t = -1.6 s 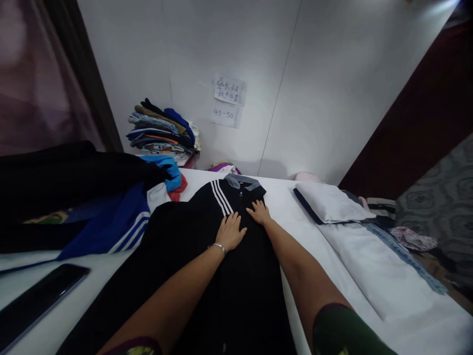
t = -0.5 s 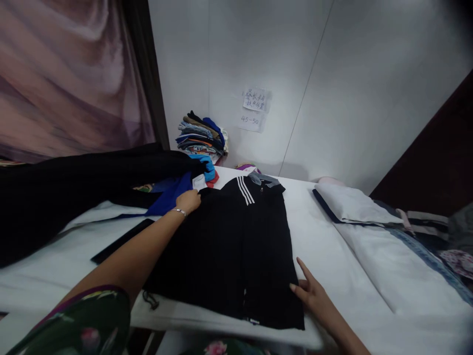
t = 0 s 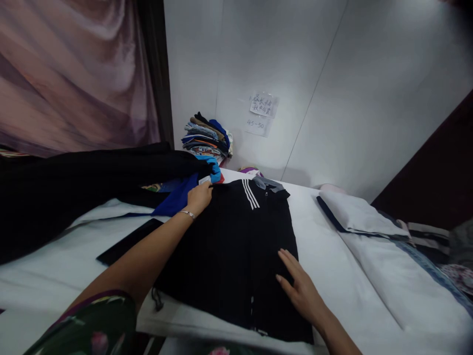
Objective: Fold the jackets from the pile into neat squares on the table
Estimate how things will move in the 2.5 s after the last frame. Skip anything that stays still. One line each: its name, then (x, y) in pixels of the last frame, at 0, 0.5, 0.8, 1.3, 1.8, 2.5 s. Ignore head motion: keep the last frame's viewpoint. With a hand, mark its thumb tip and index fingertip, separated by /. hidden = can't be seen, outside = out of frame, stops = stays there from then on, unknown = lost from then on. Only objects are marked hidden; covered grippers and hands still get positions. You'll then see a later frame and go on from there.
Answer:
black jacket with white stripes and gray collar: (240, 251) (246, 257) (245, 258) (242, 255) (246, 243) (245, 247)
left hand: (211, 189)/(212, 187) (242, 235)/(245, 233) (214, 224)/(211, 222) (190, 187)/(188, 188) (256, 270)/(256, 267) (293, 342)/(289, 282)
right hand: (281, 276)/(279, 253) (265, 268)/(261, 254) (264, 274)/(260, 260) (264, 276)/(258, 261) (298, 257)/(302, 246) (293, 261)/(295, 245)

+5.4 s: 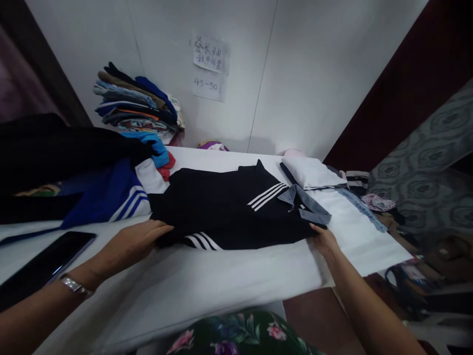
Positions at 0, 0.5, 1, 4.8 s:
black jacket with white stripes and gray collar: (229, 207) (242, 223) (240, 229) (224, 222)
left hand: (150, 234)/(170, 231) (147, 255)/(178, 247) (130, 261)/(129, 256) (165, 227)/(162, 227)

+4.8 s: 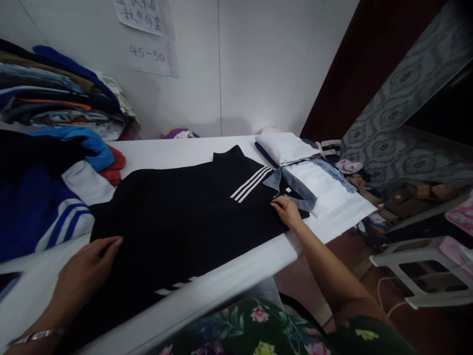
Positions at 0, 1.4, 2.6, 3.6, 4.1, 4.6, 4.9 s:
black jacket with white stripes and gray collar: (196, 219) (201, 209) (201, 207) (198, 226) (201, 225) (194, 221) (196, 222)
left hand: (120, 241)/(120, 240) (196, 208)/(194, 211) (202, 226)/(202, 209) (154, 197)/(152, 190) (141, 180)/(138, 179) (145, 174)/(142, 168) (166, 191)/(159, 182)
right hand: (271, 203)/(269, 204) (268, 195)/(269, 197) (250, 220)/(248, 202) (222, 232)/(217, 214) (222, 233)/(217, 213) unknown

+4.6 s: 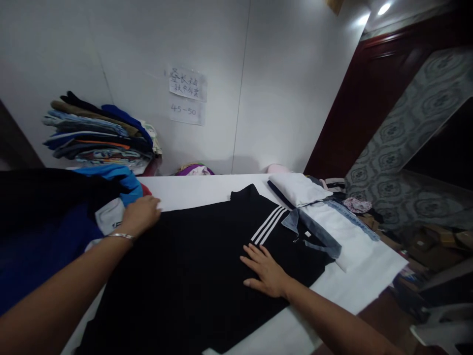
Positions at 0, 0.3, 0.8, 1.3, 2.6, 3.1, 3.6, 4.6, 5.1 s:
black jacket with white stripes and gray collar: (211, 266) (215, 269) (217, 263) (224, 264) (221, 270) (223, 275) (231, 285) (238, 288) (239, 286)
left hand: (172, 211)/(170, 205) (187, 230)/(181, 219) (186, 230)/(181, 219) (186, 230)/(181, 219) (186, 228)/(181, 217) (162, 222)/(168, 216) (144, 307)/(151, 312) (133, 302)/(132, 303) (139, 269)/(129, 278)

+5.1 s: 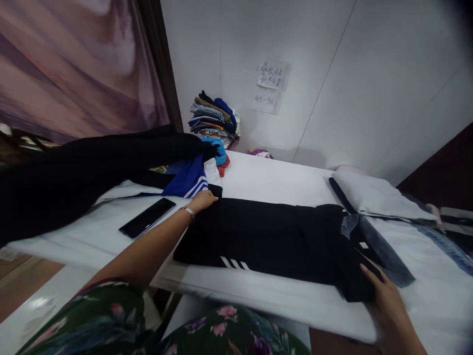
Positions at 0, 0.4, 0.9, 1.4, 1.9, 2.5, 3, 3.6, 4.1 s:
black jacket with white stripes and gray collar: (272, 240) (270, 239) (261, 233) (272, 232) (257, 227) (258, 229) (254, 230) (259, 233) (259, 232)
left hand: (218, 197)/(213, 200) (200, 190)/(198, 196) (212, 189)/(205, 194) (264, 234)/(266, 219) (281, 251)/(286, 239) (291, 274)/(295, 258) unknown
right hand: (360, 265)/(360, 256) (358, 268)/(360, 257) (370, 270)/(375, 256) (327, 247)/(335, 222) (341, 215)/(345, 205) (348, 229)/(356, 219) (316, 225)/(321, 218) (332, 221)/(339, 217) (355, 231)/(350, 225)

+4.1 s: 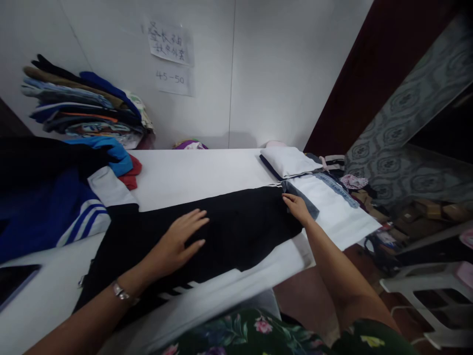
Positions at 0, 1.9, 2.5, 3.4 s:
left hand: (197, 240)/(207, 220) (158, 216)/(156, 214) (158, 231)/(161, 224) (142, 219)/(132, 216)
right hand: (283, 197)/(280, 194) (275, 193)/(274, 192) (274, 196)/(275, 196) (268, 192)/(267, 192)

